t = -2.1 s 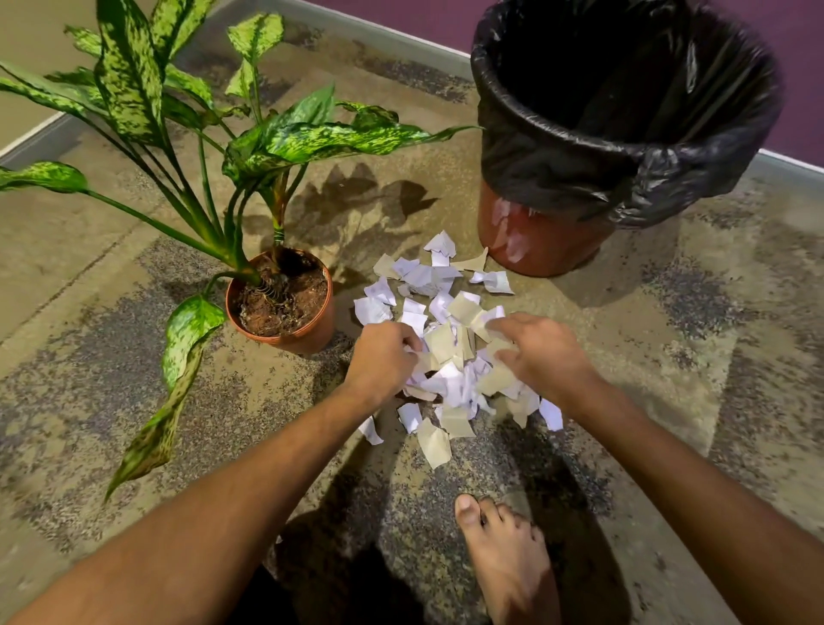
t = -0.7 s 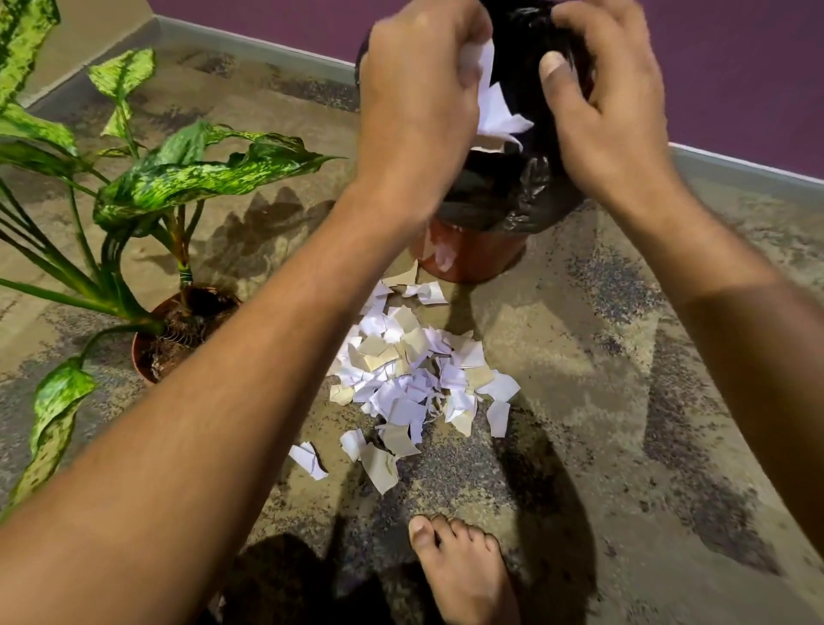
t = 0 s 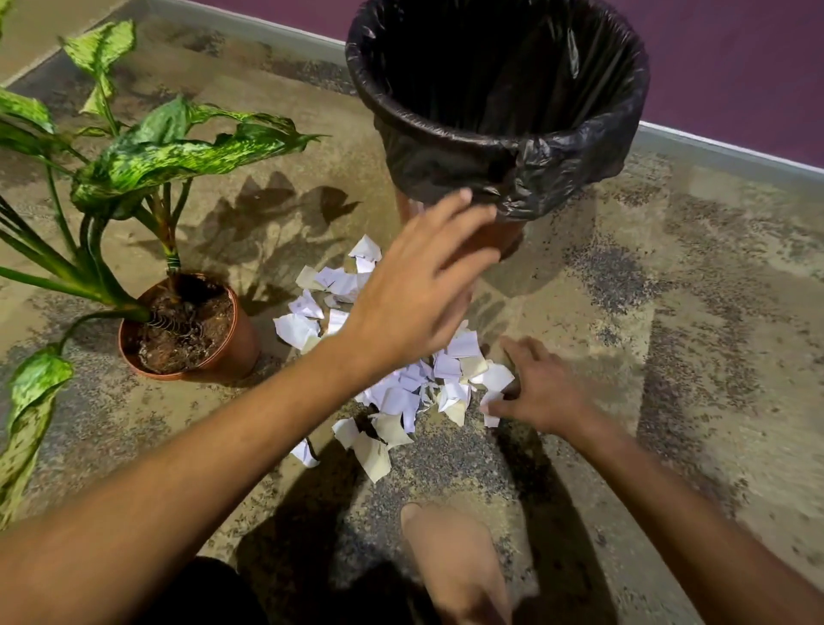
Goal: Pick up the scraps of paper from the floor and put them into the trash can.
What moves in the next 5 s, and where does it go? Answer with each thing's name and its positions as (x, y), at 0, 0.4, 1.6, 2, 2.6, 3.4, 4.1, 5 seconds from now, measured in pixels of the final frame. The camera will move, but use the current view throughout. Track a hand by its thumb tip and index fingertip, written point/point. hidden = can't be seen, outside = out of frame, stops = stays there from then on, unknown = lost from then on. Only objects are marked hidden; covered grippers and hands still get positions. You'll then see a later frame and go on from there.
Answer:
handful of paper scraps: hidden (450, 374) (492, 93) hidden hidden hidden hidden hidden
handful of paper scraps: hidden (379, 366) (367, 319) (406, 210) (488, 84) hidden hidden hidden
handful of paper scraps: hidden hidden hidden hidden hidden (381, 404) (370, 410) (438, 250)
left hand: (460, 286)/(472, 260) (390, 402)/(376, 332) (363, 318)/(360, 310) (402, 210)/(400, 204) (487, 97)/(503, 19) (375, 446)/(325, 366) (349, 442)/(361, 388) (338, 385)/(351, 383)
right hand: (483, 410)/(501, 339) (451, 425)/(443, 342) (472, 181)/(463, 176) unknown

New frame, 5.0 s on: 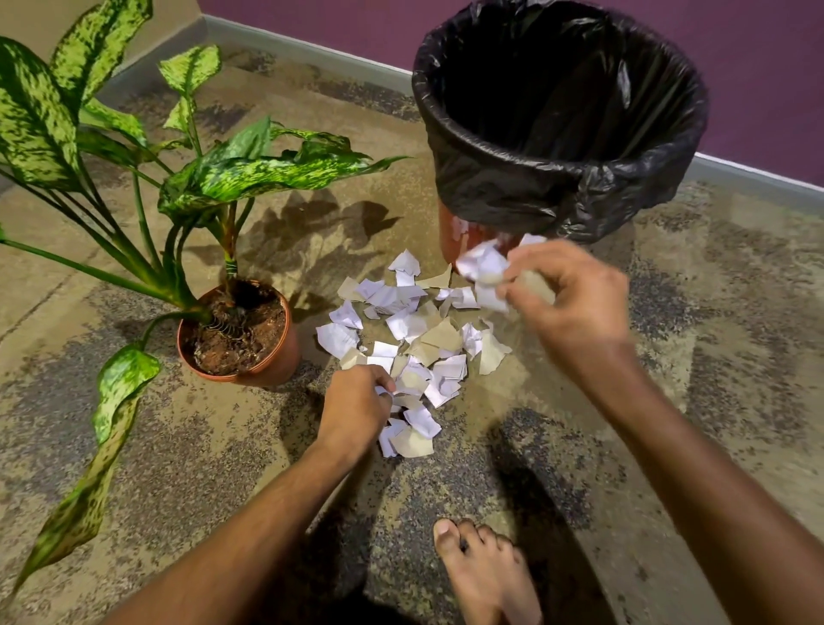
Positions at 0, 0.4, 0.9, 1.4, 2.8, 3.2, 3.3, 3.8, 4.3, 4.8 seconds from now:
handful of paper scraps: (500, 268) (557, 96) (565, 137) hidden hidden hidden hidden hidden hidden hidden
handful of paper scraps: (385, 389) (401, 398) (462, 285) (561, 102) hidden hidden hidden hidden hidden hidden
handful of paper scraps: hidden hidden hidden hidden (394, 369) (386, 369) (386, 364) (406, 345) (423, 341) (422, 336)
handful of paper scraps: hidden hidden hidden hidden (436, 368) (443, 357) (450, 355) (452, 365) (477, 354) (462, 340)
left hand: (380, 395)/(393, 394) (392, 402)/(410, 386) (423, 346)/(437, 338) (526, 83)/(543, 68) (407, 392)/(405, 357) (385, 375)/(388, 350) (384, 370)/(385, 344) (415, 353)/(420, 336) (420, 348)/(418, 320) (413, 342)/(417, 317)
right hand: (507, 273)/(504, 268) (556, 102)/(566, 74) (554, 116)/(572, 49) (611, 166)/(597, 156) (437, 397)/(415, 336) (446, 358)/(442, 354) (452, 351)/(449, 348) (451, 375)/(437, 336) (461, 367)/(461, 360) (460, 363)/(455, 355)

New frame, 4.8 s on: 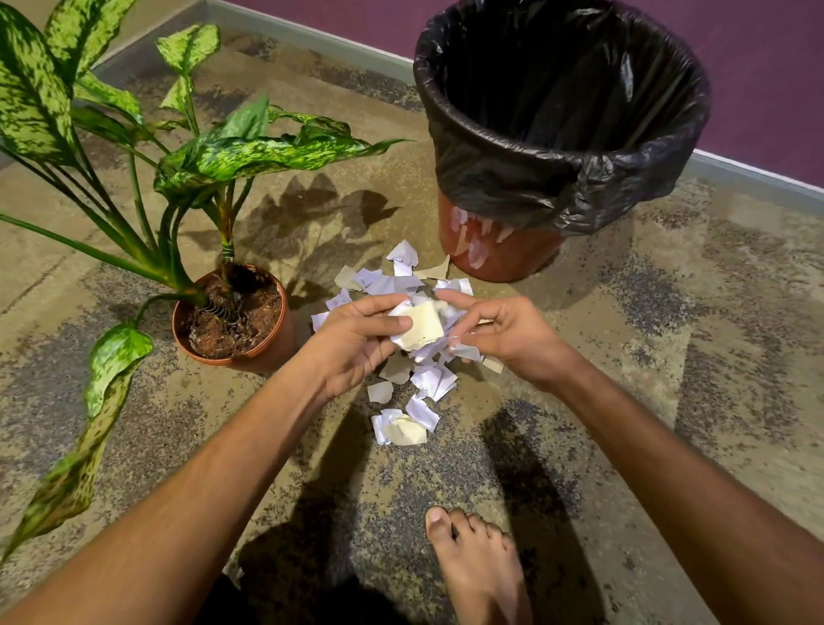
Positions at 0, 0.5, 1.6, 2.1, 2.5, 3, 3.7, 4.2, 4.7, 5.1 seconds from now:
handful of paper scraps: (417, 323) (416, 295) hidden hidden hidden hidden hidden hidden hidden hidden
handful of paper scraps: (457, 329) (479, 295) hidden hidden hidden hidden hidden hidden hidden hidden
handful of paper scraps: hidden hidden hidden hidden (449, 355) (417, 362) (429, 344) (506, 67) (600, 86) hidden
handful of paper scraps: hidden hidden hidden hidden (418, 406) (403, 402) (396, 363) (493, 229) (552, 79) (548, 38)
left hand: (408, 330)/(413, 305) (412, 306)/(410, 277) (539, 119)/(555, 54) (442, 328)/(445, 310) (425, 440)/(408, 351) (386, 420)/(392, 369) (388, 372)/(395, 359) (492, 220)/(492, 194) (531, 88)/(537, 64) (544, 43)/(549, 40)
right hand: (454, 351)/(450, 344) (496, 296)/(494, 290) (606, 52)/(586, 21) (529, 160)/(515, 125) (454, 413)/(448, 326) (423, 415)/(400, 363) (449, 343)/(432, 329) (487, 317)/(490, 314) (487, 395)/(499, 373) (549, 265)/(564, 236)

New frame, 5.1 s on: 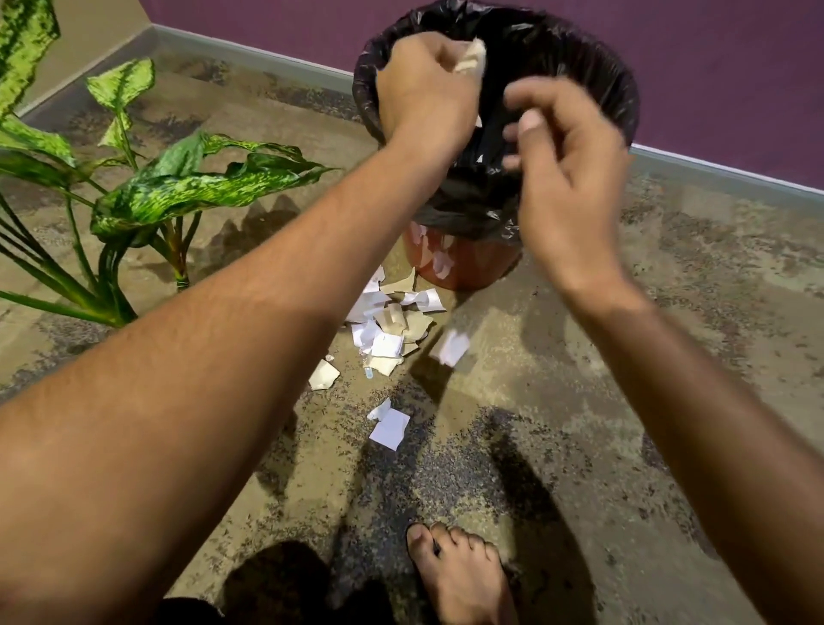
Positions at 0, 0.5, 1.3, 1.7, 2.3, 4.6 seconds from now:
handful of paper scraps: hidden (302, 337) (302, 337) (317, 351) (335, 389) hidden
left hand: (469, 64)/(474, 61) (465, 230)/(479, 213) (345, 380)/(326, 317) (326, 381)/(337, 340) (317, 378)/(341, 374) (411, 240)/(442, 210)
right hand: (502, 274)/(515, 246) (414, 412)/(428, 373) (408, 410)/(392, 360) (404, 384)/(364, 323) (415, 357)/(385, 335) (429, 455)/(435, 445)

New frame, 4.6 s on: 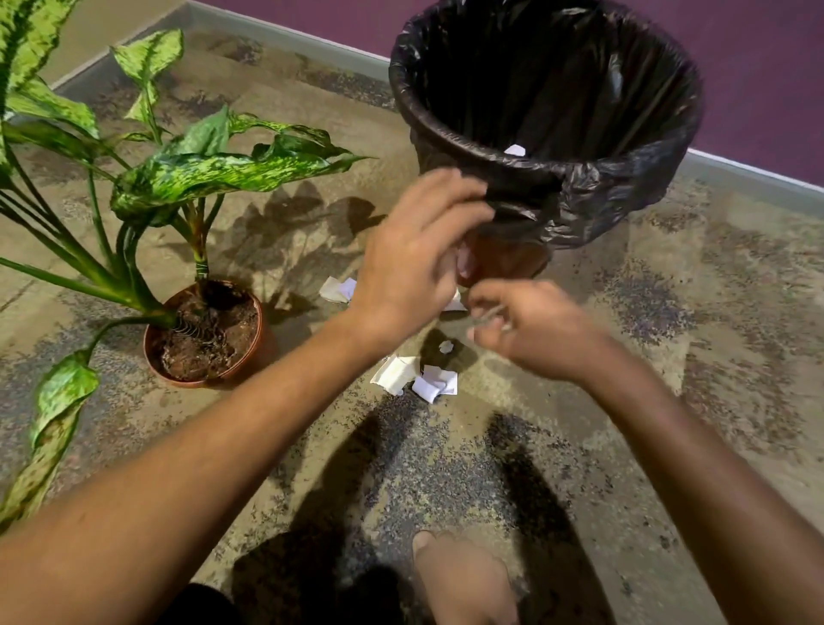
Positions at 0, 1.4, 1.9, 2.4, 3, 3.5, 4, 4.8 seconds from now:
handful of paper scraps: (435, 383) (397, 384) (398, 281) (559, 19) hidden hidden hidden hidden
handful of paper scraps: (395, 374) (382, 373) (371, 316) (411, 275) (529, 86) hidden hidden hidden
left hand: (442, 236)/(477, 206) (377, 388)/(383, 375) (368, 321)/(374, 309) (396, 287)/(403, 273) (504, 60)/(530, 7) (398, 342)/(408, 329) (293, 430)/(298, 418) (234, 600)/(211, 611)
right hand: (441, 461)/(447, 450) (404, 388)/(394, 374) (426, 264)/(411, 243) (407, 573)/(422, 568) (417, 566)/(402, 589) (419, 380)/(416, 366) (396, 397)/(387, 389) (338, 418)/(316, 419)

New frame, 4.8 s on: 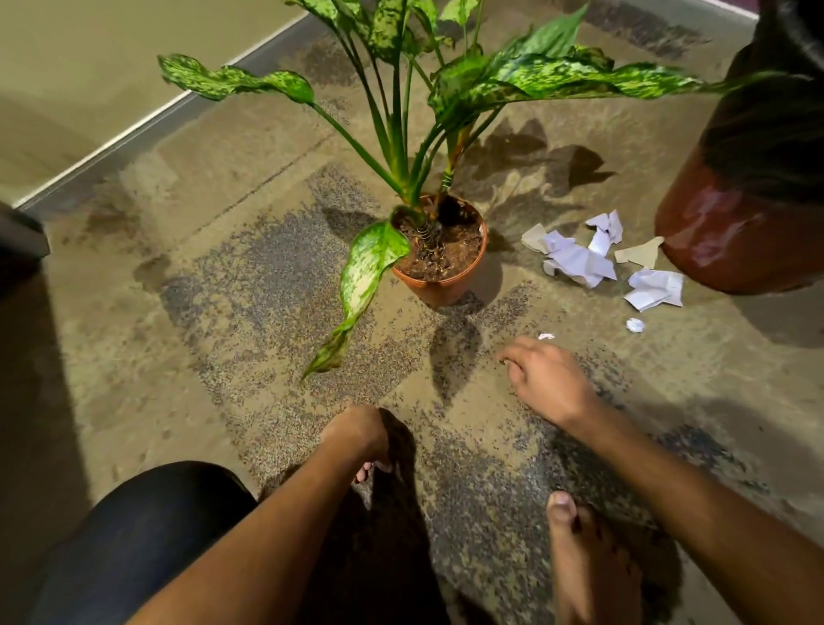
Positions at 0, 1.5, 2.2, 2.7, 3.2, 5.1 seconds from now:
small crumpled paper scrap: (635, 325) (639, 331) outside hidden hidden hidden
handful of paper scraps: (654, 289) (654, 289) (654, 289) (654, 289) (654, 289) (759, 242)
handful of paper scraps: (573, 258) (573, 258) (573, 258) (573, 258) (573, 258) (642, 292)
left hand: (388, 466)/(370, 465) (522, 350)/(528, 352) (653, 264)/(642, 282) outside (638, 265)/(638, 248) (624, 299)/(635, 300)
right hand: (516, 360)/(492, 352) (640, 338)/(635, 339) (788, 316)/(768, 297) (553, 507)/(560, 503) (671, 329)/(682, 279) (770, 228)/(774, 202)

